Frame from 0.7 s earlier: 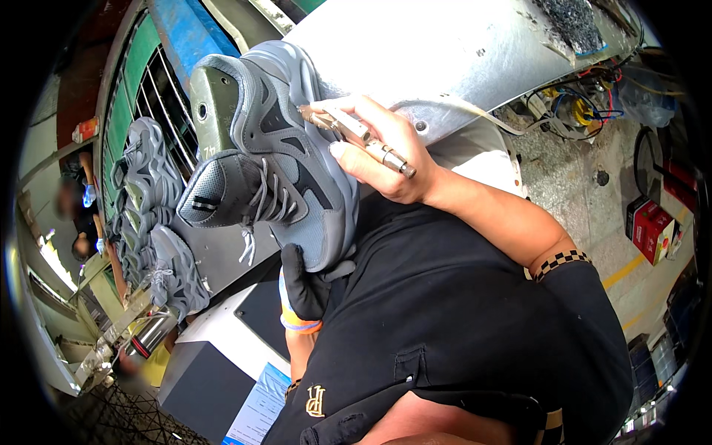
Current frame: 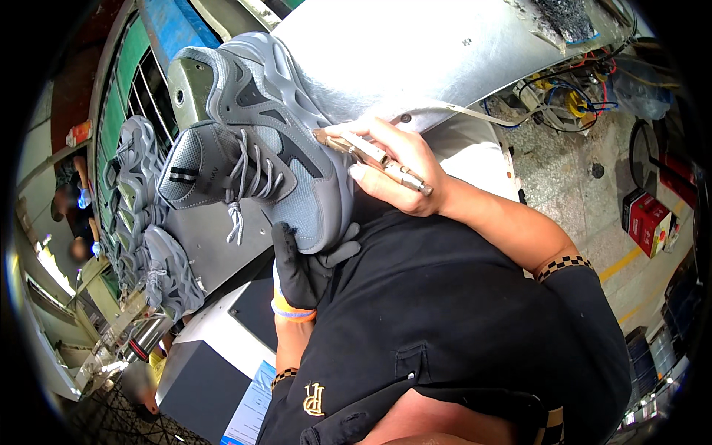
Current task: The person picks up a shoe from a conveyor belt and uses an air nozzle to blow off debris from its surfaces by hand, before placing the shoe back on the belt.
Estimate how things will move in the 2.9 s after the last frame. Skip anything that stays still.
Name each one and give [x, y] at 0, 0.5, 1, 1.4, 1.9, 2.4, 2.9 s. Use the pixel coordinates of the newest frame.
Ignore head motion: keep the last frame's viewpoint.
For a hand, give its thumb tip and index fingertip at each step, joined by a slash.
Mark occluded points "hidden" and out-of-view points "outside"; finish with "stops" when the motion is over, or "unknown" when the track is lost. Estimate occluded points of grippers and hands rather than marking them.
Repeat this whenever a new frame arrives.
gray sneaker on a green last: [261, 145] [265, 132] [294, 104] [286, 98] [289, 87] outside hidden
metal air nozzle: [370, 156] [428, 184] [506, 143] [457, 127] [536, 16] [538, 23] [568, 40]
left hand: [273, 223]/[321, 202] [292, 193]/[366, 182] [353, 109]/[442, 122] [359, 53]/[455, 72] [254, 203]/[169, 138] [147, 14]/outside outside
right hand: [359, 172]/[338, 134] [420, 201]/[399, 159] [476, 156]/[455, 111] [441, 131]/[440, 76] [528, 16]/outside [526, 28]/outside [550, 34]/[554, 27]

